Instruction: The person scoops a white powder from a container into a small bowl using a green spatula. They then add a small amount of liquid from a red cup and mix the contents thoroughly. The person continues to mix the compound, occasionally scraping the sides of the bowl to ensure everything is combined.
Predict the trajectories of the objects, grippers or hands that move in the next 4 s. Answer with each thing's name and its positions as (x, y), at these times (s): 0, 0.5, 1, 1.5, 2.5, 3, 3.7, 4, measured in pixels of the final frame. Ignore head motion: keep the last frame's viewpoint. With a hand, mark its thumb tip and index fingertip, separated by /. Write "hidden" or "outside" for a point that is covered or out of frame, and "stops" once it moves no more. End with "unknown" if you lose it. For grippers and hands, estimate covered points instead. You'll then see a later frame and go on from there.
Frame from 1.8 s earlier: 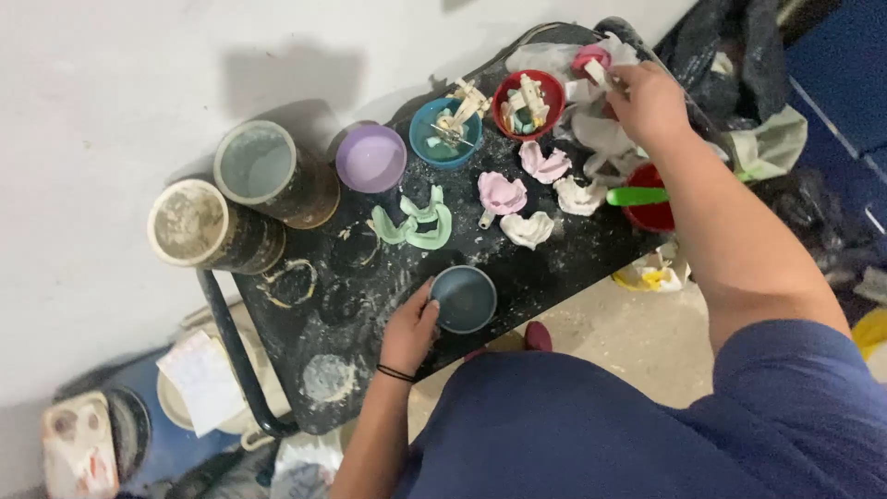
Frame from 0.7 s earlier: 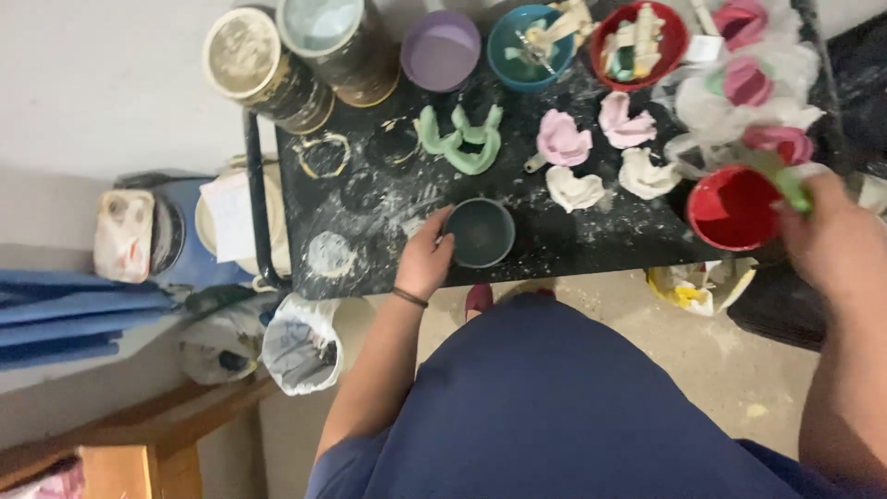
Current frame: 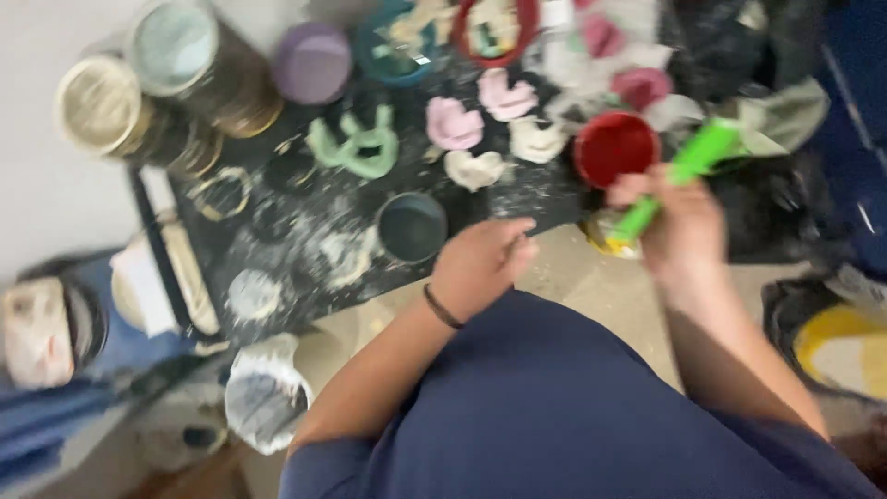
green spatula: (675, 177) (680, 203) (617, 214) (571, 204) (566, 180) (577, 218) (522, 212) (497, 215)
tall dark powder container with cream rim: (136, 121) (136, 121) (136, 121) (136, 121) (157, 107) (198, 144) (321, 232) (328, 234)
left hand: (527, 246)/(531, 223) (658, 241)/(617, 265) (590, 252)/(555, 277) (538, 249)/(511, 271) (148, 159)/(74, 137) (160, 203)/(141, 185) (268, 286)/(241, 272) (271, 291)/(249, 268)
right hand: (657, 177)/(652, 174) (714, 170)/(691, 170) (699, 181)/(710, 202) (747, 183)/(748, 167) (531, 200)/(549, 206) (567, 253)/(572, 242) (498, 233)/(519, 244) (457, 232)/(468, 244)

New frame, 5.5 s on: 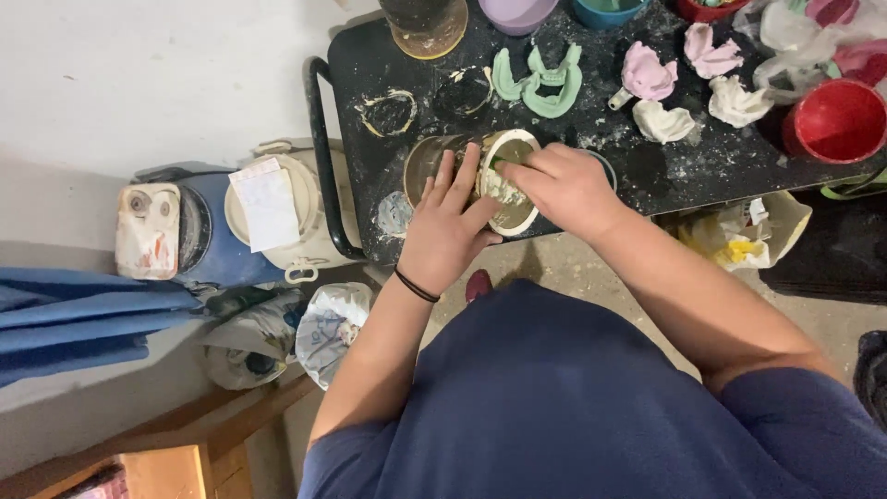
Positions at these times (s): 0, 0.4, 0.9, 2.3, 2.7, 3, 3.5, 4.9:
green spatula: (504, 164) (506, 194) (518, 193) (506, 167) (513, 198) (512, 202) (554, 184) (512, 214)
left hand: (497, 236)/(493, 207) (504, 237)/(497, 212) (504, 234)/(494, 210) (505, 234)/(495, 209) (513, 238)/(498, 214) (514, 238)/(498, 215) (513, 235)/(499, 211) (515, 245)/(501, 227)
right hand: (513, 172)/(502, 171) (515, 184)/(520, 190) (547, 181)/(543, 179) (512, 177)/(501, 172) (518, 197)/(512, 192) (528, 190)/(523, 186) (606, 181)/(595, 169) (515, 216)/(513, 221)

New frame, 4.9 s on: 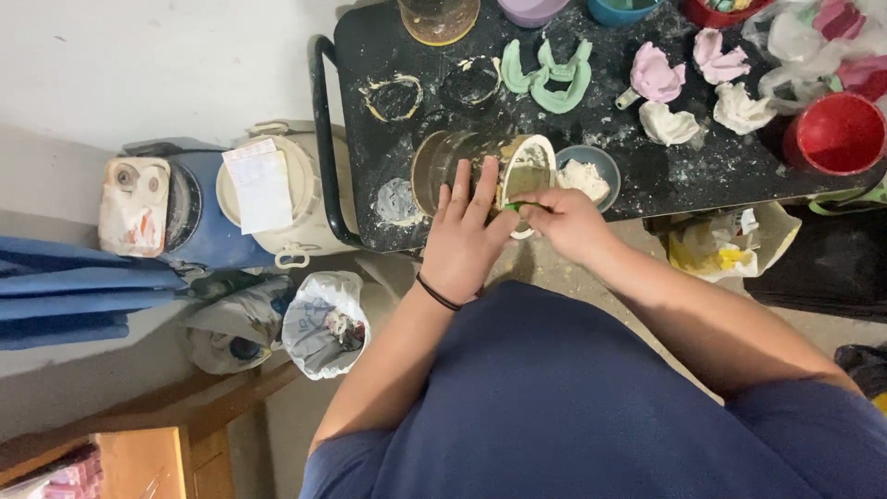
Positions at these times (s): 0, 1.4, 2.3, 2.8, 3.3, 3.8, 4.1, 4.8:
green spatula: (516, 207) (615, 203) (536, 175) (516, 209) (557, 194) (623, 188) (630, 183) (515, 169)
left hand: (517, 239)/(506, 219) (505, 222)/(490, 204) (515, 236)/(507, 218) (518, 238)/(507, 219) (516, 235)/(504, 213) (507, 217)/(491, 200) (510, 222)/(494, 203) (512, 235)/(504, 212)
right hand: (519, 209)/(516, 214) (648, 221)/(630, 205) (530, 207)/(536, 205) (530, 210)/(521, 198) (593, 194)/(583, 181) (637, 203)/(630, 185) (660, 205)/(648, 185) (538, 186)/(527, 172)

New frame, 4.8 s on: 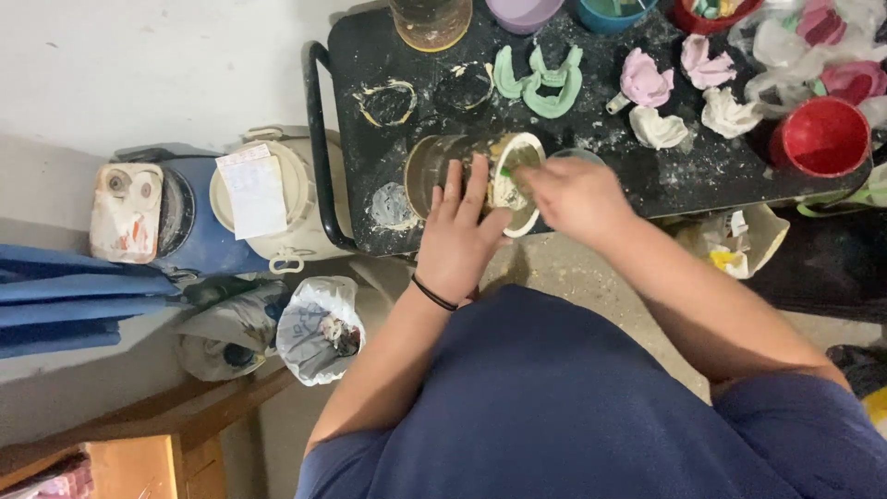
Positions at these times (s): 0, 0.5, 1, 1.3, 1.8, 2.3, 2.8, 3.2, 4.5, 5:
green spatula: (510, 172) (507, 204) (575, 180) (631, 181) (609, 186) (602, 203) (581, 192) stops
tall dark powder container with cream rim: (477, 180) (476, 183) (475, 175) (471, 169) (466, 169) (334, 42) outside outside stops
red cup holding a dental model: (715, 14) (715, 14) (715, 14) (715, 14) (715, 14) (715, 14) (715, 14) outside (656, 142) (642, 153)
left hand: (507, 237)/(499, 214) (505, 240)/(497, 219) (504, 230)/(493, 210) (489, 220)/(476, 203) (477, 222)/(460, 203) (355, 96)/(314, 74) (341, 30)/(313, 14) (402, 128)/(374, 88) (529, 185)/(525, 145) (551, 153)/(583, 119)
right hand: (533, 189)/(522, 175) (534, 199)/(526, 190) (627, 184)/(615, 169) (663, 189)/(651, 179) (627, 200)/(623, 187) (604, 185)/(602, 185) (681, 115)/(684, 110) (695, 39)/(723, 21) (654, 189)/(686, 180) (644, 199)/(672, 196)

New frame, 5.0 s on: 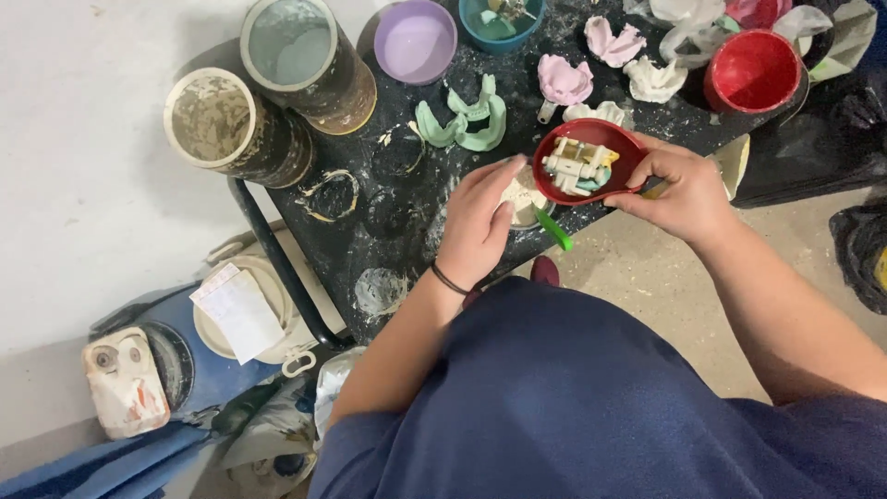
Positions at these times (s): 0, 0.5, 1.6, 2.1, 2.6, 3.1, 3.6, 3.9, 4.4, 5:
green spatula: (550, 226) (550, 226) (550, 226) (550, 226) (550, 226) (550, 226) (550, 226) (550, 226) (550, 193) (547, 186)
red cup holding a dental model: (589, 161) (591, 165) (592, 155) (592, 153) (620, 27) outside outside outside stops
left hand: (504, 199)/(521, 160) (505, 204)/(534, 147) (508, 196)/(536, 139) (508, 193)/(535, 137) (425, 208)/(451, 153) (401, 274)/(414, 226) (437, 239)/(448, 204) (506, 239)/(464, 181) (534, 232)/(494, 160) (532, 229)/(494, 160)
right hand: (610, 204)/(635, 192) (613, 205)/(641, 193) (614, 197)/(640, 181) (615, 192)/(642, 180) (633, 72)/(661, 74) outside (600, 16)/outside (556, 233)/(533, 183) (540, 201)/(533, 186) (529, 199)/(525, 187)

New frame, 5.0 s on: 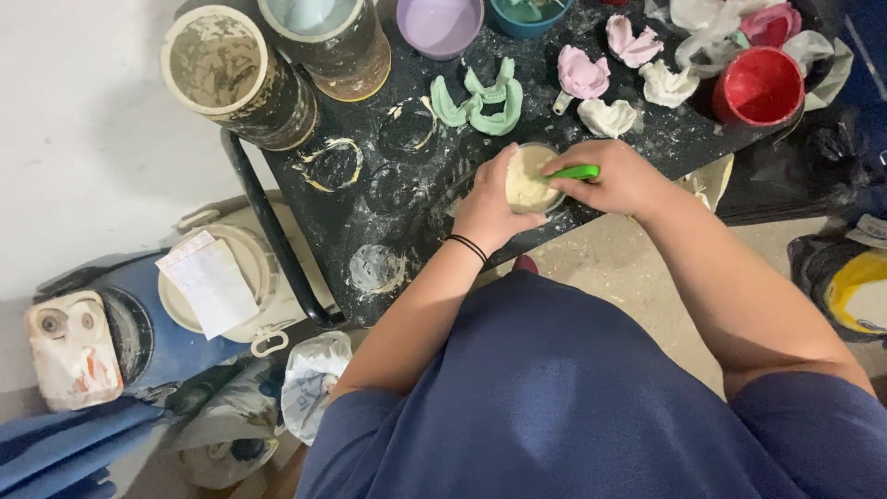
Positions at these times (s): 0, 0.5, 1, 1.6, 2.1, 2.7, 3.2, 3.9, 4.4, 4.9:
green spatula: (568, 173) (563, 165) (561, 161) (573, 169) (574, 172) (561, 190) stops
red cup holding a dental model: outside outside outside outside outside outside outside outside (639, 78) (605, 147)
left hand: (543, 217)/(511, 145) (542, 215)/(514, 148) (542, 216)/(512, 148) (537, 206)/(516, 154) (541, 217)/(511, 144) (541, 210)/(512, 146) (542, 223)/(508, 145) (486, 248)/(444, 191) (543, 141)/(570, 112) (537, 170)/(591, 124)
right hand: (547, 186)/(543, 174) (542, 175)/(540, 167) (541, 170)/(538, 164) (550, 183)/(547, 173) (550, 188)/(548, 178) (542, 205)/(538, 192) (595, 162)/(551, 155) outside (657, 127)/(681, 126) (628, 185)/(643, 174)

